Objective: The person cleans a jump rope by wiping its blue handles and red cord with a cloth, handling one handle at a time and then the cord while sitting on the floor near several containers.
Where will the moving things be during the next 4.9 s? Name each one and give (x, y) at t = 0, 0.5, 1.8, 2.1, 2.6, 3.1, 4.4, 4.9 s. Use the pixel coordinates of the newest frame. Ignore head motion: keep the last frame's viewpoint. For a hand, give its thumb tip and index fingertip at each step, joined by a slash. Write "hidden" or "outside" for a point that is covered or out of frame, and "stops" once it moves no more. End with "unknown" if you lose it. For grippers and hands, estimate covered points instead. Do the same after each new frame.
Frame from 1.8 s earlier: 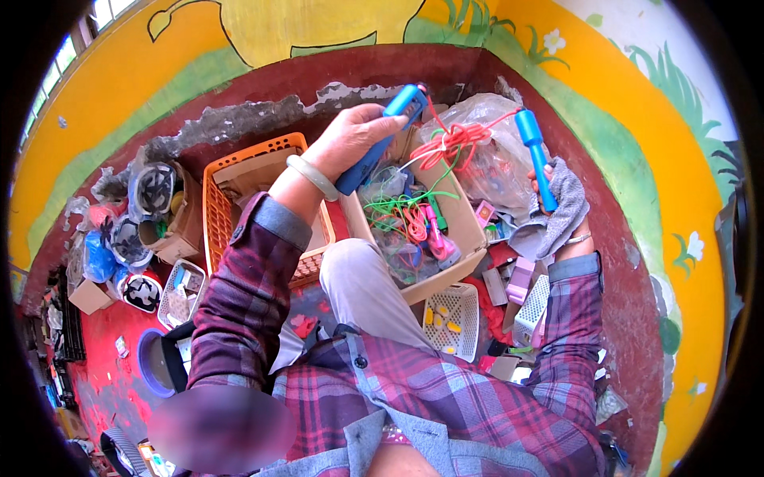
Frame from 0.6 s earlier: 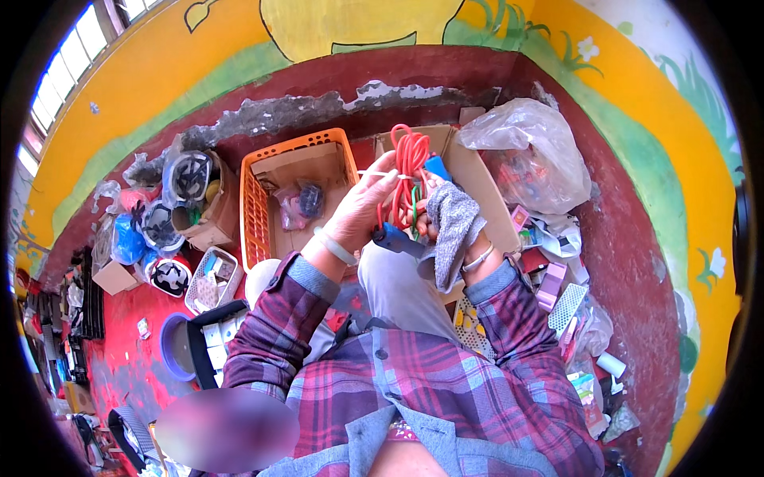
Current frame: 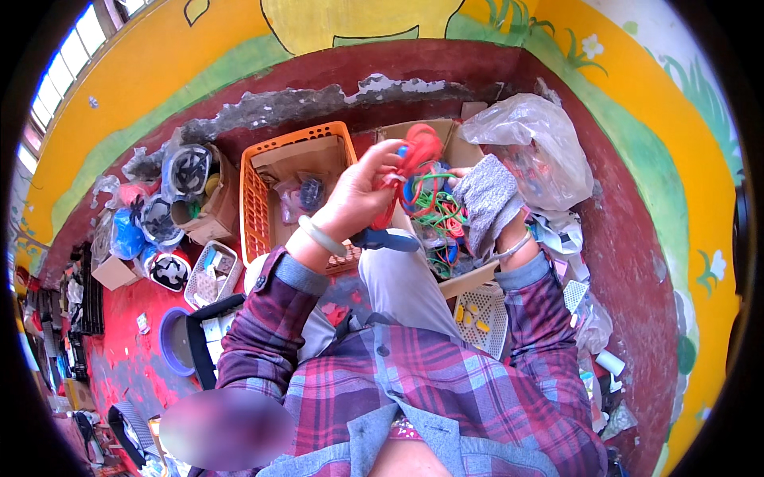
red jump rope with blue handles: (408, 169) (387, 168) (244, 263) (259, 264) (278, 212) (266, 177) (273, 223) (267, 235)
grey cloth: (487, 198) (507, 196) (327, 232) (326, 210) (338, 168) (310, 148) (296, 182) (304, 178)
left hand: (393, 189)/(400, 144) (362, 189)/(369, 123) (228, 287)/(217, 237) (250, 286)/(237, 245) (268, 235)/(262, 204) (223, 185)/(225, 171) (256, 166)/(276, 176) (261, 172)/(272, 186)
right hand: (447, 185)/(444, 178) (476, 178)/(480, 177) (294, 242)/(284, 225) (301, 229)/(288, 218) (300, 178)/(304, 177) (295, 114)/(278, 144) (262, 192)/(267, 167) (276, 198)/(277, 187)

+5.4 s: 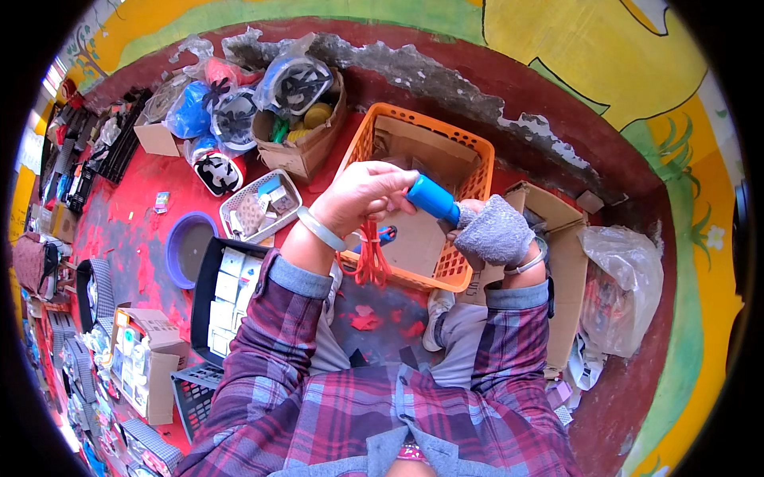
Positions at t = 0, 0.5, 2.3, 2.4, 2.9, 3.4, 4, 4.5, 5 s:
red jump rope with blue handles: (377, 238) (401, 228) (410, 240) (411, 246) (409, 247) (431, 234) (407, 236) (395, 216) (395, 216)
grey cloth: (493, 233) (464, 223) (430, 198) (434, 198) (448, 196) (455, 195) (448, 194) (470, 196) (462, 192)
left hand: (409, 173)/(413, 184) (419, 177)/(416, 178) (424, 209)/(418, 155) (427, 212)/(420, 155) (433, 216)/(428, 165) (429, 232)/(446, 185) (418, 196)/(419, 172) (400, 170)/(400, 154) (388, 157)/(388, 156)
right hand: (450, 238)/(455, 223) (424, 199)/(439, 192) (400, 218)/(424, 164) (407, 208)/(430, 173) (440, 181)/(441, 167) (446, 182)/(435, 179) (418, 218)/(432, 168) (452, 210)/(461, 181) (465, 182)/(471, 171)

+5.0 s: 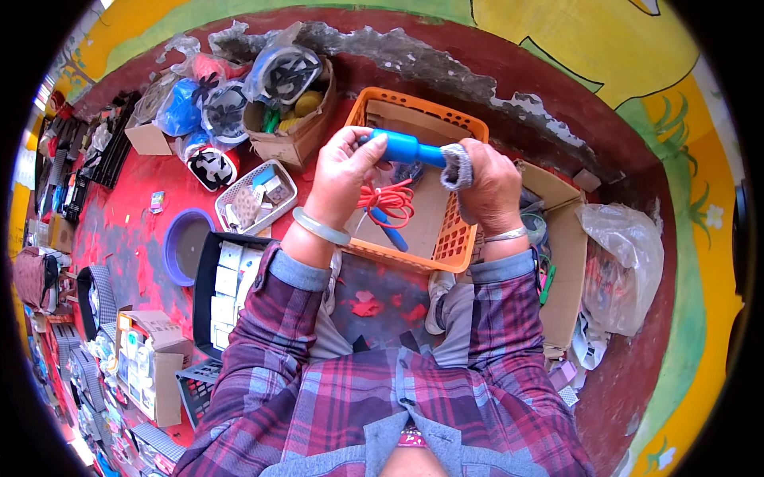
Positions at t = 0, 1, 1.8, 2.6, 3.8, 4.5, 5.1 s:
red jump rope with blue handles: (389, 196) (442, 144) (429, 235) (416, 204) (393, 191) (398, 175) (397, 186)
grey cloth: (456, 169) (424, 158) (491, 162) (529, 156) (435, 169) (427, 175) (425, 182)
left hand: (379, 136)/(379, 135) (428, 174)/(438, 167) (450, 186)/(456, 208) (384, 139)/(415, 143) (395, 136)/(404, 137) (379, 131)/(397, 132) (376, 129)/(397, 127)
right hand: (459, 159)/(464, 148) (455, 140)/(446, 137) (528, 142)/(500, 133) (579, 165)/(548, 131) (442, 155)/(420, 133) (411, 183)/(401, 166) (401, 180)/(404, 166)

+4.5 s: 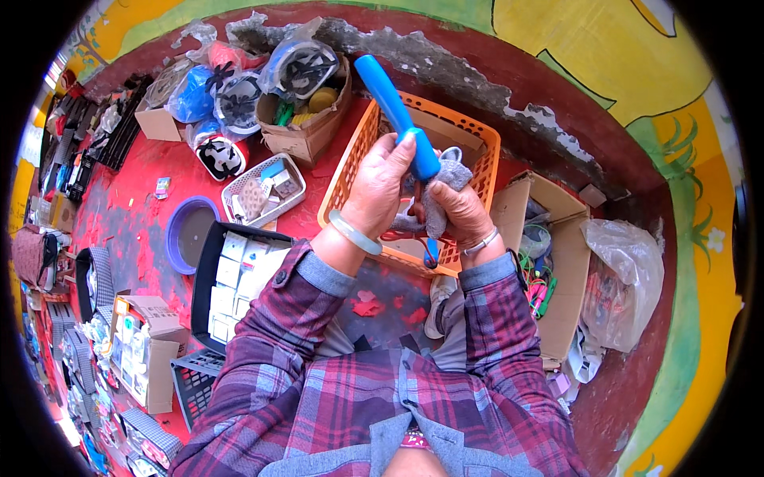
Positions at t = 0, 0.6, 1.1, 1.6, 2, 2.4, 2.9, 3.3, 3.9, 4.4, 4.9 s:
red jump rope with blue handles: (417, 179) (415, 189) (402, 194) (442, 216) (461, 203) (415, 164) (436, 181) (444, 201) (420, 233) (438, 197) (425, 200)
grey cloth: (444, 181) (442, 188) (429, 197) (463, 179) (473, 168) (505, 190) (449, 193) (463, 206) (428, 177) (506, 165) (450, 151)
left hand: (402, 134)/(419, 136) (399, 131)/(419, 131) (344, 109)/(373, 113) (420, 154)/(419, 140) (442, 203)/(466, 171) (417, 150)/(426, 138) (442, 195)/(455, 182) (451, 205)/(460, 198) (443, 200)/(441, 186) (433, 196)/(429, 186) (431, 181)/(439, 169)
right hand: (429, 187)/(419, 170) (419, 183)/(421, 170) (404, 209)/(404, 200) (488, 154)/(465, 159) (493, 154)/(473, 153) (528, 157)/(521, 158) (451, 163)/(458, 132) (487, 148)/(471, 168) (440, 153)/(448, 153) (542, 149)/(528, 157) (476, 167)/(470, 150)

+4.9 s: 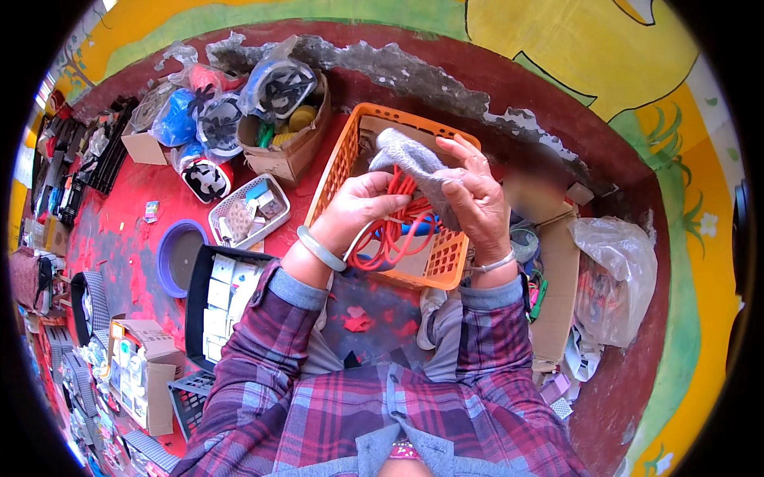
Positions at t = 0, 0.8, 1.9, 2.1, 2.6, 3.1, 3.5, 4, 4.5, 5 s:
red jump rope with blue handles: (399, 217) (422, 212) (404, 208) (391, 192) (388, 153) (380, 191) (392, 198) (387, 194) (401, 201) (385, 196)
grey cloth: (420, 167) (446, 178) (476, 176) (457, 160) (363, 178) (477, 162) (423, 171) (418, 178) (432, 183) (429, 180)
left hand: (405, 198)/(413, 184) (420, 204)/(422, 204) (394, 176)/(411, 174) (367, 161)/(390, 156) (333, 157)/(372, 148) (359, 148)/(382, 142) (399, 177)/(406, 163) (384, 169)/(389, 155) (409, 191)/(414, 175) (382, 165)/(390, 160)
right hand: (447, 181)/(442, 164) (461, 160)/(445, 157) (496, 158)/(477, 151) (460, 173)/(440, 150) (375, 198)/(372, 176) (491, 163)/(476, 150) (445, 160)/(427, 148) (418, 176)/(412, 167) (432, 175)/(428, 171) (441, 170)/(430, 158)

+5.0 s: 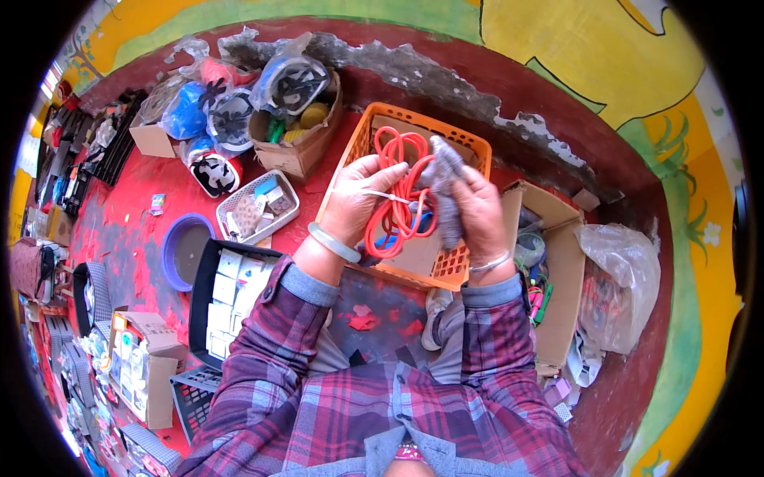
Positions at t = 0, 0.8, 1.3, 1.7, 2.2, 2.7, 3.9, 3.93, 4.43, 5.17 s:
red jump rope with blue handles: (400, 196) (426, 203) (438, 162) (396, 163) (420, 165) (443, 216) (430, 169) (430, 181) (431, 202) (415, 190)
grey cloth: (444, 181) (476, 186) (462, 213) (435, 210) (462, 160) (465, 180) (412, 191) (447, 186) (423, 175) (525, 162)
left hand: (399, 164)/(406, 160) (392, 166)/(401, 174) (443, 212)/(440, 165) (419, 179)/(420, 158) (422, 193)/(417, 179) (433, 231)/(428, 217) (423, 200)/(427, 170) (427, 202)/(432, 171) (427, 211)/(432, 187) (415, 192)/(426, 183)
right hand: (456, 172)/(445, 160) (484, 163)/(471, 155) (476, 173)/(456, 167) (442, 179)/(421, 180) (454, 178)/(454, 144) (481, 163)/(463, 173) (456, 187)/(440, 173) (471, 182)/(450, 172) (443, 191)/(437, 179) (545, 164)/(545, 151)

